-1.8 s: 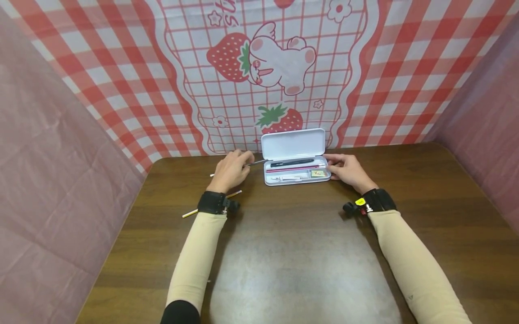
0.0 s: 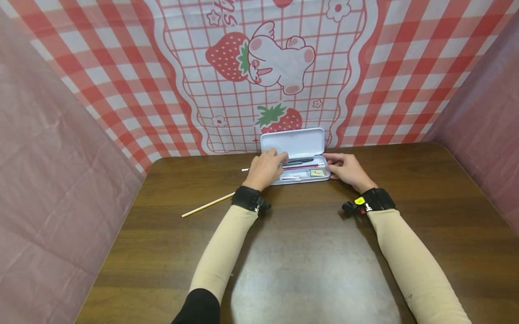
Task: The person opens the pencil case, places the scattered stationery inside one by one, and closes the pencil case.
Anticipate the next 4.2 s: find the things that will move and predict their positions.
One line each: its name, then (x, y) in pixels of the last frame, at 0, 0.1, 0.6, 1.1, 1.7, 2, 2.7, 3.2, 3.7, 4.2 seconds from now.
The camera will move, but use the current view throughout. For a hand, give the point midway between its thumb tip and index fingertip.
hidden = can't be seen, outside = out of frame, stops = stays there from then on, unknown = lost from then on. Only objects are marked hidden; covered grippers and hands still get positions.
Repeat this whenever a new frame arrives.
grey pencil: (271, 167) (273, 166) (281, 165) (289, 164) (293, 163) stops
left hand: (288, 164) (290, 164) (297, 163) (308, 162) stops

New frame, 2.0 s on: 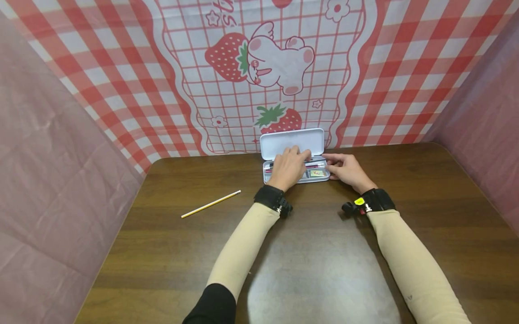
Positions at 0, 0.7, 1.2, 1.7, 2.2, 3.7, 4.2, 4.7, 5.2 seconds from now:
left hand: (310, 161) (308, 161) (306, 162) (306, 163) (309, 163) (296, 160) (290, 168) (285, 172) (279, 173)

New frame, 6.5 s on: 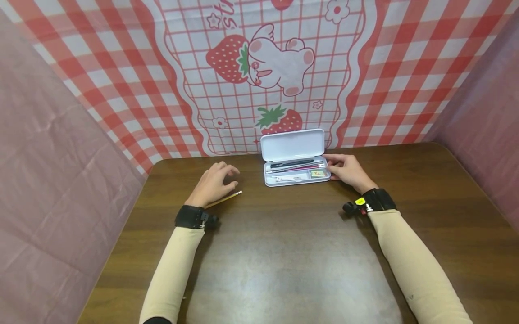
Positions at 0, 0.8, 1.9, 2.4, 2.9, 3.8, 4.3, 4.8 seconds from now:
yellow pencil: (212, 204) (212, 204) (213, 202) (213, 200) (213, 198) (211, 180) stops
left hand: (243, 179) (234, 189) (234, 196) (234, 196) (234, 194) (231, 175) (232, 172) (232, 171)

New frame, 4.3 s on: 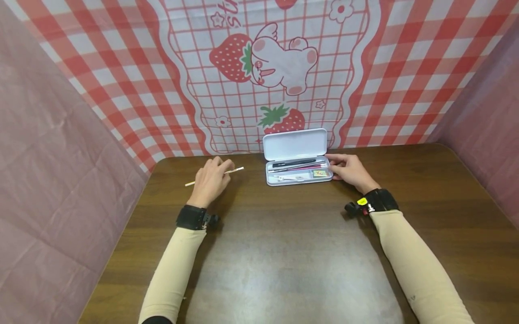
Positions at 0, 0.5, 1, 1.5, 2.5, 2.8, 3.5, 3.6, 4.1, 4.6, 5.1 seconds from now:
yellow pencil: (214, 176) (214, 175) (215, 173) (222, 172) (243, 173) (248, 172) (260, 168) (264, 168) (275, 167) (284, 165) (288, 163)
left hand: (234, 171) (234, 170) (236, 168) (242, 168) (262, 169) (268, 168) (280, 164) (284, 164) (294, 165) (304, 162) (307, 161)

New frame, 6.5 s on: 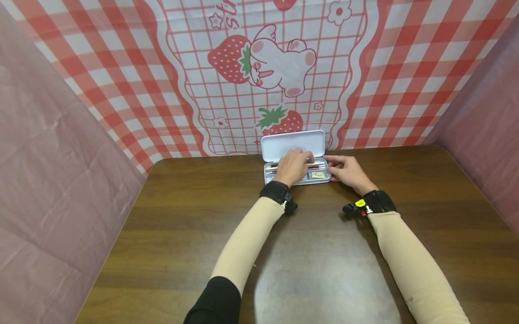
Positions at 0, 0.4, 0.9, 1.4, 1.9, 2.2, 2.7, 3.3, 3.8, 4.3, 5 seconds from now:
left hand: (313, 163) (312, 164) (310, 163) (306, 159) (295, 159) (286, 161) (270, 165) (271, 173) (274, 176) stops
right hand: (328, 163) (329, 163) (328, 163) (328, 163) (329, 163) (329, 163) (329, 163) (328, 164) (328, 163) (328, 163) (331, 137)

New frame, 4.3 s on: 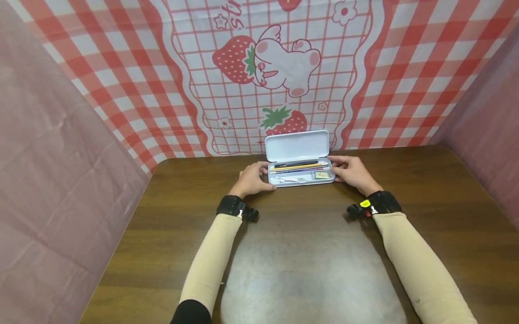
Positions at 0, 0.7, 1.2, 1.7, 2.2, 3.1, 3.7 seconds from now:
right hand: (331, 164) (335, 137) (322, 133) (323, 140) (315, 158) (309, 175) (309, 176)

